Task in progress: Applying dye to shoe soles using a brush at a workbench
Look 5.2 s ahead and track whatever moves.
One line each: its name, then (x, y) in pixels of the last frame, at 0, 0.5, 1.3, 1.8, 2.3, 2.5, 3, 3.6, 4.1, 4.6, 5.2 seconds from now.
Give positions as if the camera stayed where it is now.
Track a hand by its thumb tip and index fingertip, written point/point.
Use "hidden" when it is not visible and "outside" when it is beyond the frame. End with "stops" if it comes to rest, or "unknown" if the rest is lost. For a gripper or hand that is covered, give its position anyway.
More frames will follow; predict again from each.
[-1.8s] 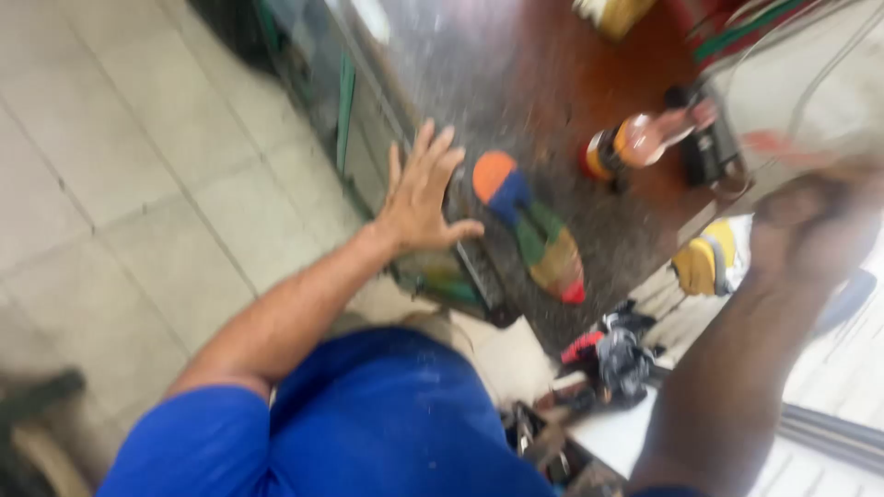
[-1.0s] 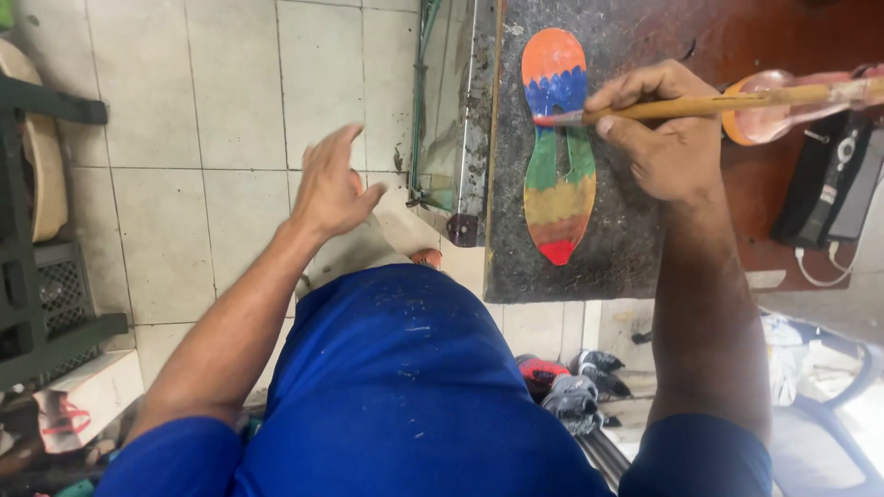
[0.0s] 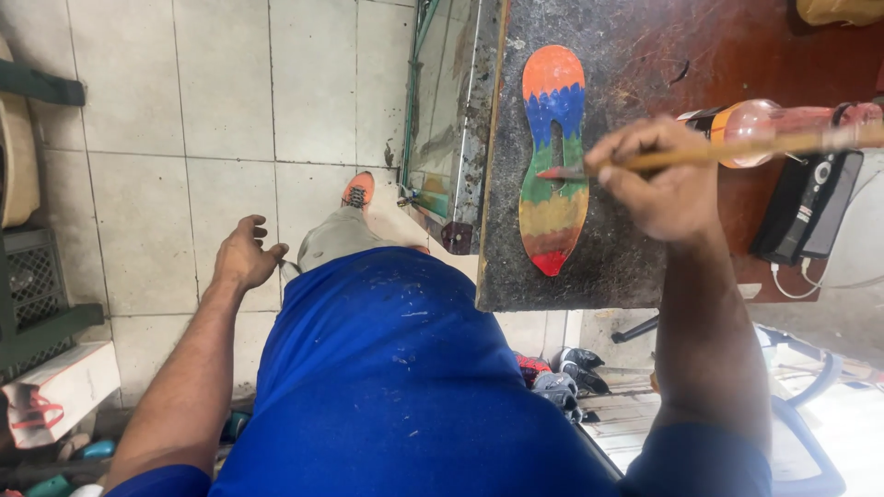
long wooden paintbrush: (718, 152) (741, 21) (706, 209) (722, 161) (687, 256) (692, 260) (709, 185) (736, 82) (725, 162) (763, 105) (739, 99)
left hand: (284, 246)/(260, 221) (273, 249)/(250, 231) (273, 253)/(253, 234) (274, 259)/(254, 241) (266, 260)/(247, 244) (265, 261)/(245, 245) (264, 267)/(246, 252) (261, 267)/(244, 258) (261, 260)/(242, 250) (263, 261)/(244, 251) (258, 276)/(241, 268)
right hand: (603, 165)/(619, 166) (622, 30)/(647, 14) (577, 200)/(599, 205) (600, 138)/(626, 154) (574, 199)/(590, 226) (581, 238)/(590, 255) (589, 170)/(610, 191) (615, 54)/(635, 51) (605, 80)/(608, 95) (631, 81)/(654, 86) (585, 55)/(589, 57)

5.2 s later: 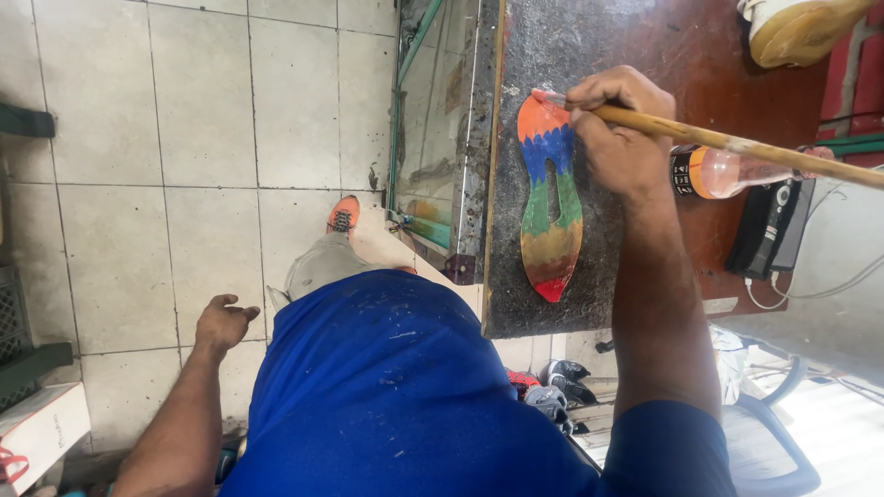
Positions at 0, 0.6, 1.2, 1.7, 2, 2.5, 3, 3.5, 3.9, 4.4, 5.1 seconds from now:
long wooden paintbrush: (718, 141) (725, 245) (727, 82) (724, 188) (723, 210) (735, 236) (713, 311) (721, 346) (674, 370) (691, 136) (754, 283)
left hand: (255, 309)/(237, 302) (257, 306)/(236, 296) (258, 306)/(238, 298) (260, 301)/(240, 295) (256, 301)/(236, 291) (260, 305)/(241, 294) (267, 309)/(247, 299) (267, 313)/(248, 303) (273, 313)/(255, 302) (277, 342)/(257, 334) (308, 182)/(296, 162)
right hand: (579, 100)/(584, 103) (606, 178)/(613, 192) (603, 75)/(621, 79) (588, 141)/(584, 146) (588, 173)/(602, 184) (633, 234)/(640, 252) (594, 255)/(600, 274) (606, 269)/(613, 274) (559, 283)/(565, 300) (576, 150)/(585, 156) (662, 272)/(651, 278)

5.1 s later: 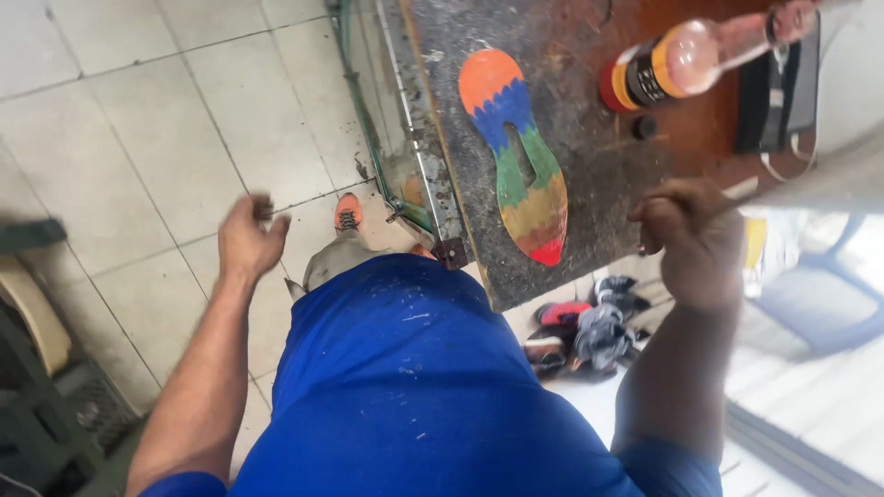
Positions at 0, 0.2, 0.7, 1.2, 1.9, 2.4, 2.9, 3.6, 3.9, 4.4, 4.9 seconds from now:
multicolored shoe sole: (515, 157) (515, 157) (524, 163) (518, 158) (527, 152) (477, 61) outside outside outside outside outside
long wooden paintbrush: (753, 186) (624, 178) (614, 153) (591, 143) (595, 153) stops
left hand: (285, 215)/(268, 199) (384, 98)/(383, 68) (489, 81)/(527, 39) (507, 77)/(515, 50) (522, 40)/(533, 62) outside outside outside outside outside outside
right hand: (652, 201)/(641, 212) (604, 197)/(636, 165) (596, 163)/(651, 124) (600, 147)/(646, 133) (602, 182)/(614, 163) (594, 161)/(619, 147) (336, 134)/(371, 90) outside outside outside outside

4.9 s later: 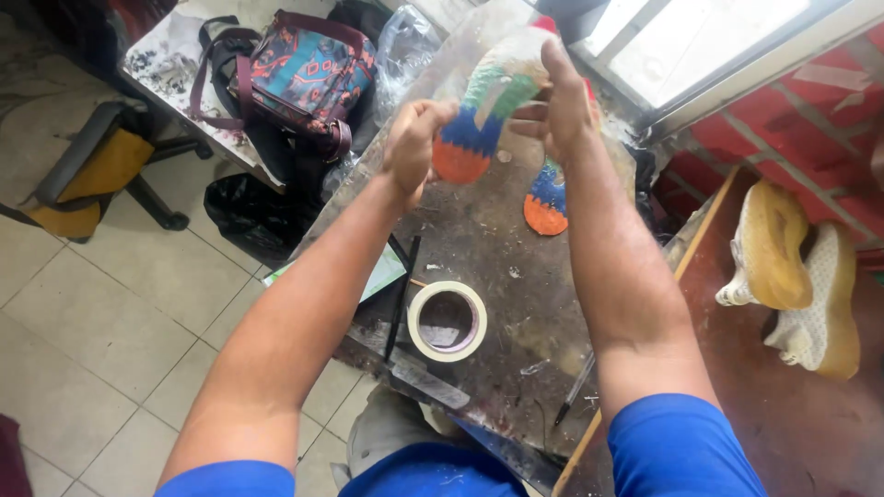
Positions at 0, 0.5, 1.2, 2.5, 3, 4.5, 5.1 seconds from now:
multicolored shoe sole: (493, 99) (477, 110) (477, 110) hidden hidden hidden hidden
white shoe with tan underside: (820, 304) (820, 304) (820, 304) outside outside outside outside
left hand: (450, 101)/(443, 116) (464, 130)/(430, 95) (819, 441)/(865, 374) outside outside outside outside
right hand: (550, 42)/(544, 60) (620, 323)/(643, 309) outside outside outside outside outside

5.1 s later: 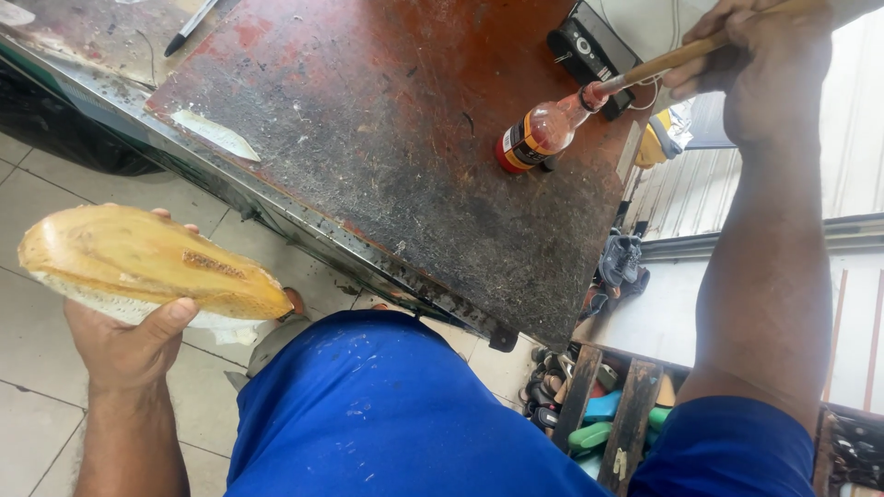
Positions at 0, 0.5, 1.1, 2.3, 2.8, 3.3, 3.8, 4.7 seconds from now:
long wooden paintbrush: (718, 41) (647, 62) (645, 68) (762, 93) (719, 98) (534, 215) (183, 437) (155, 437)
white shoe with tan underside: (155, 268) (184, 260) (201, 253) (231, 284) (255, 327) (217, 325) (87, 430) (60, 443)
left hand: (190, 307)/(114, 213) (224, 300)/(144, 210) (239, 292)/(152, 211) (283, 306)/(180, 236) (303, 336)/(211, 282) (267, 355)/(157, 302) (126, 456)/outside (110, 470)/outside
right hand: (742, 23)/(717, 30) (634, 50)/(634, 64) (596, 91)/(622, 76) (831, 64)/(782, 79) (710, 100)/(726, 85) unknown

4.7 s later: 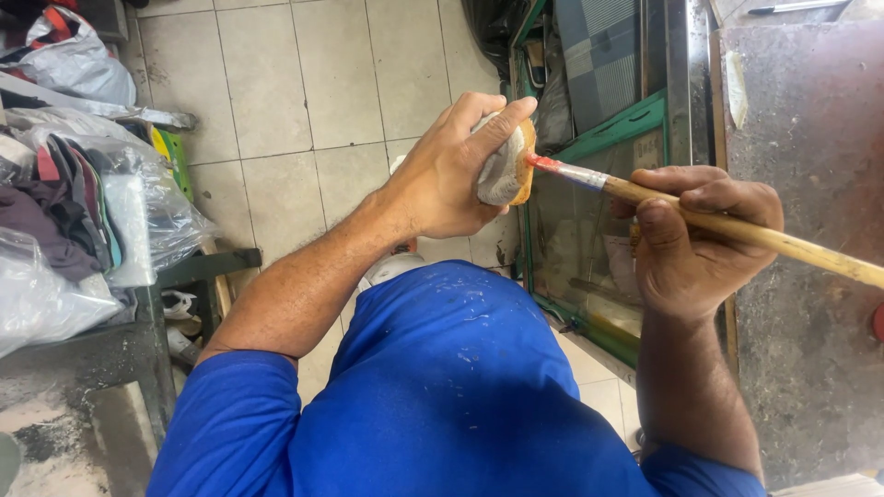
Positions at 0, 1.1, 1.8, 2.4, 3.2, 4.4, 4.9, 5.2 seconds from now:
long wooden paintbrush: (718, 224) (742, 249) (737, 220) (730, 231) (706, 234) (721, 231) (712, 204) (714, 188)
white shoe with tan underside: (507, 163) (519, 177) (514, 183) (512, 189) (512, 198) (506, 196) stops
left hand: (499, 204)/(528, 103) (512, 219)/(545, 119) (533, 223)/(530, 127) (516, 224)/(528, 131) (497, 242)/(538, 144) (510, 236)/(522, 141) (504, 232)/(514, 142) (521, 237)/(509, 148)
right hand: (651, 204)/(699, 196) (668, 229)/(707, 228) (675, 198)/(697, 194) (662, 214)/(702, 209) (641, 230)/(686, 224) (669, 221)/(703, 213) (663, 200)/(694, 190) (652, 175)/(673, 167)

